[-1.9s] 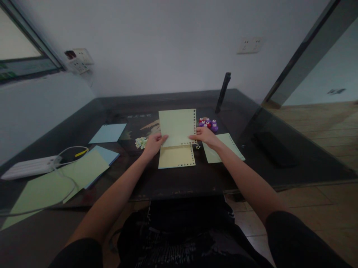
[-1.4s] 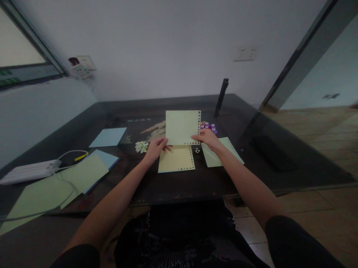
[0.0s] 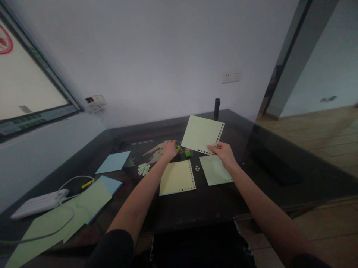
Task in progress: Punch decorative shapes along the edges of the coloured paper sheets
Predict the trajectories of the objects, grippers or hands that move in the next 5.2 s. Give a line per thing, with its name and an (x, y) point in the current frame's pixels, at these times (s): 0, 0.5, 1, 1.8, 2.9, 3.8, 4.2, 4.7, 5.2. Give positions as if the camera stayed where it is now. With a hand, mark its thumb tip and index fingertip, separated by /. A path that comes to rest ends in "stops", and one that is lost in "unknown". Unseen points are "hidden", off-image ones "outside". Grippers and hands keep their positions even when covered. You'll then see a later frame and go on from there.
light green punched paper sheet: (202, 135) (205, 133) (205, 134) (198, 137) (195, 139) stops
purple craft punch: (183, 147) (183, 147) (183, 147) hidden (190, 161) (188, 159) stops
right hand: (206, 147)/(208, 145) (209, 145)/(210, 143) (208, 145)/(209, 143) (203, 151)/(205, 146) (198, 153)/(199, 150) (195, 157)/(195, 155) stops

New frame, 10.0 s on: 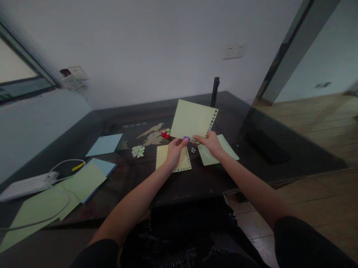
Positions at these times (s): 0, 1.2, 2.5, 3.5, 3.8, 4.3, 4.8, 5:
light green punched paper sheet: (194, 121) (199, 118) (214, 106) (240, 112) (240, 111) (229, 118) (210, 133) (213, 135)
purple craft punch: (186, 139) (193, 149) (186, 139) (191, 126) stops
left hand: (188, 140)/(188, 140) (195, 143)/(195, 149) (189, 137)/(189, 140) (193, 129)/(191, 127) (192, 129)/(191, 127) (193, 121)/(195, 122) (194, 138)/(190, 135) (198, 142)/(194, 139)
right hand: (192, 136)/(193, 134) (197, 132)/(198, 133) (212, 120)/(211, 120) (232, 128)/(231, 126) (233, 128)/(232, 127) (226, 133)/(225, 131) (220, 137)/(220, 134) (223, 137)/(225, 132)

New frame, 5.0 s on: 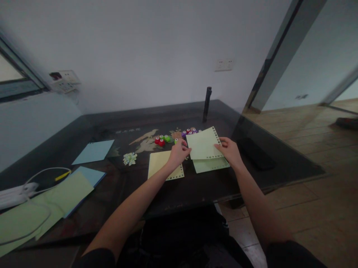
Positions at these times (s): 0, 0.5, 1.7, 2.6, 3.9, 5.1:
light green punched paper sheet: (204, 144) (208, 155) (207, 157) stops
yellow punched paper sheet: (162, 164) (162, 164) (162, 164) (162, 164) (164, 167) (162, 143)
left hand: (191, 150)/(187, 147) (195, 159)/(192, 155) (196, 162)/(197, 159) (168, 150)/(171, 149) (163, 162)/(162, 151) (161, 154)/(162, 163)
right hand: (215, 145)/(216, 140) (219, 155)/(218, 148) (220, 156)/(218, 151) (208, 146)/(205, 146) (177, 153)/(177, 152) (179, 139)/(180, 143)

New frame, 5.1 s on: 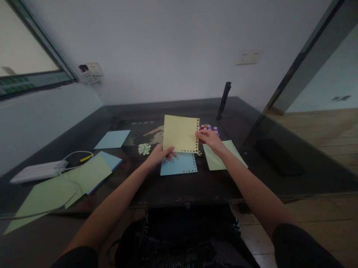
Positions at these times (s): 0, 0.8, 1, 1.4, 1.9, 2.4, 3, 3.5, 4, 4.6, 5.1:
yellow punched paper sheet: (181, 134) (174, 134) (169, 132) (160, 129) (160, 129) (174, 124) (182, 124) (184, 127) (185, 127) stops
green craft punch: (190, 137) (190, 137) (190, 137) (190, 137) (188, 136) (199, 144) stops
left hand: (175, 147)/(175, 156) (177, 151)/(178, 154) (176, 148)/(176, 152) (170, 143)/(171, 148) (171, 143)/(171, 148) (185, 143)/(185, 147) (191, 144)/(192, 144) (191, 145)/(190, 145) (193, 146)/(192, 147) (194, 148)/(194, 149) (194, 148)/(194, 150)
right hand: (195, 133)/(195, 137) (191, 136)/(191, 139) (195, 130)/(194, 138) (194, 133)/(194, 139) (183, 138)/(189, 134) (195, 146)/(195, 142) (199, 144)/(199, 138) (197, 148)/(199, 141) (196, 148)/(199, 142) (198, 146)/(199, 142) (198, 145)/(199, 143)

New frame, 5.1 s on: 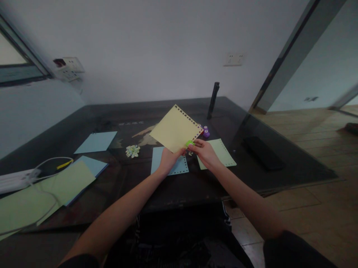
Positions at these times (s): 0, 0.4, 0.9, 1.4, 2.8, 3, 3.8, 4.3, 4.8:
left hand: (185, 148)/(184, 150) (185, 149)/(184, 151) (185, 148)/(185, 149) (186, 149)/(185, 150) (187, 150)/(187, 150) (186, 149)/(187, 148) (184, 148)/(185, 144) (180, 146)/(182, 146) (180, 146)/(181, 143)
right hand: (188, 145)/(189, 143) (188, 146)/(189, 143) (188, 145)/(189, 142) (188, 145)/(189, 143) (190, 145)/(192, 143) (189, 146)/(191, 143) (189, 147)/(189, 142) (191, 144)/(190, 142) (193, 140)/(192, 144)

